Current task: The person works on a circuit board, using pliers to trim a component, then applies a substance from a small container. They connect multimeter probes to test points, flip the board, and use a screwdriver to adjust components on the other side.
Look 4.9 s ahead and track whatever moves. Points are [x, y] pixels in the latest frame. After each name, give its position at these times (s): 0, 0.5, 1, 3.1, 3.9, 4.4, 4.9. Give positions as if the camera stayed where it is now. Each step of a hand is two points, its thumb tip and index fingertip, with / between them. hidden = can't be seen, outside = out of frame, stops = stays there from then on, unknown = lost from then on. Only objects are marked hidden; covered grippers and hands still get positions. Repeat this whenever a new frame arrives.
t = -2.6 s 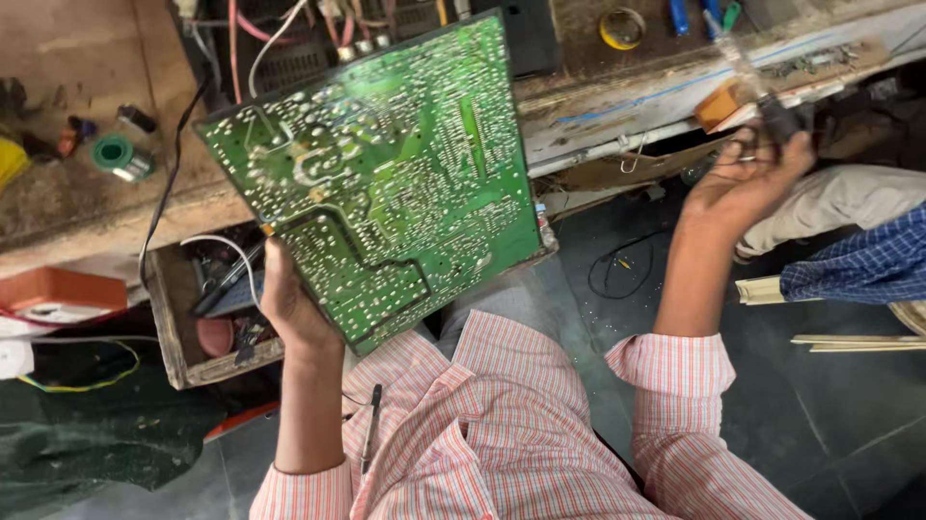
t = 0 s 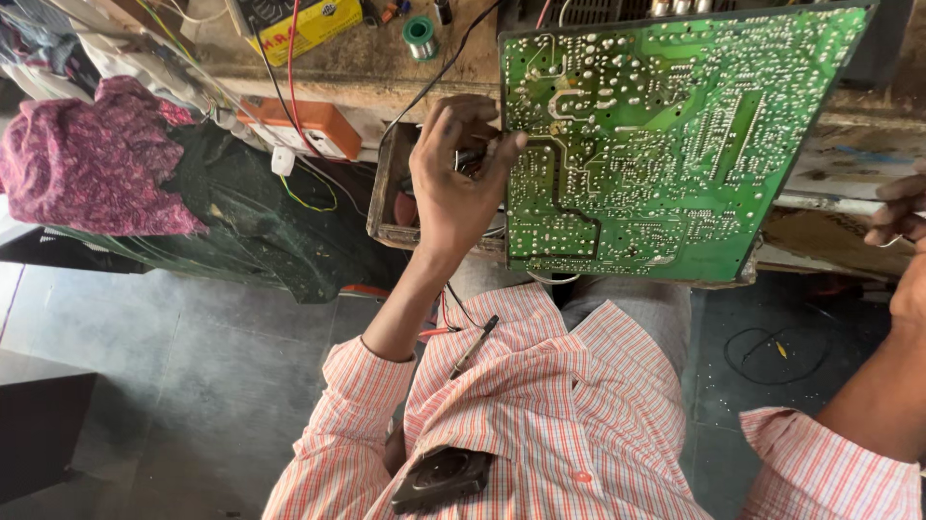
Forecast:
soldering iron with black handle: hidden hidden hidden hidden [685, 160] [696, 165] [647, 193]
left hand: [518, 135]/[496, 114] [517, 138]/[516, 120] [521, 127]/[499, 116] [505, 129]/[496, 123] [504, 135]/[496, 125] [507, 145]/[498, 134] [512, 149]/[503, 142]

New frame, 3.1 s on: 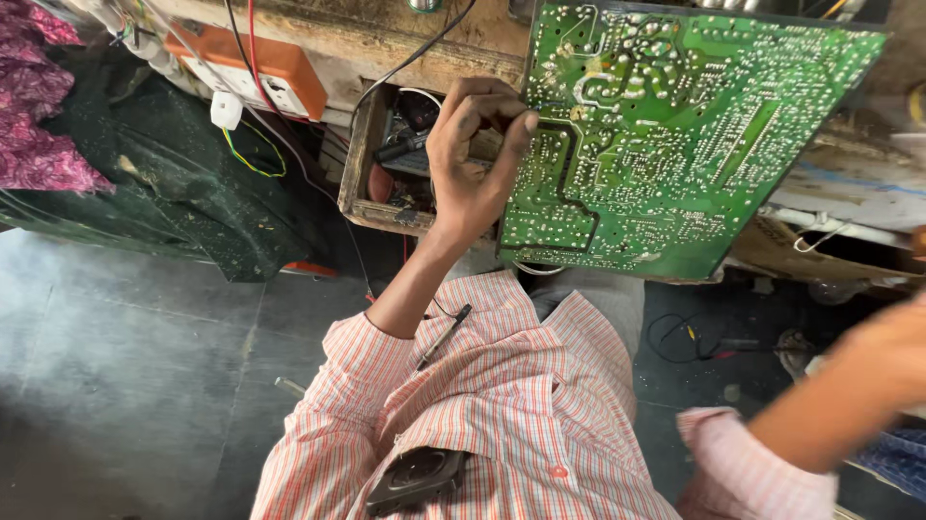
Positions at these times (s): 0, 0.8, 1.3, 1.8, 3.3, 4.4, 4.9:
soldering iron with black handle: hidden [697, 167] [705, 173] [669, 196] [663, 200] [649, 208] [655, 206]
left hand: [530, 114]/[521, 107] [528, 121]/[522, 109] [530, 131]/[523, 119] [534, 137]/[526, 128] [534, 139]/[528, 129] [537, 131]/[528, 123] [534, 125]/[527, 118]

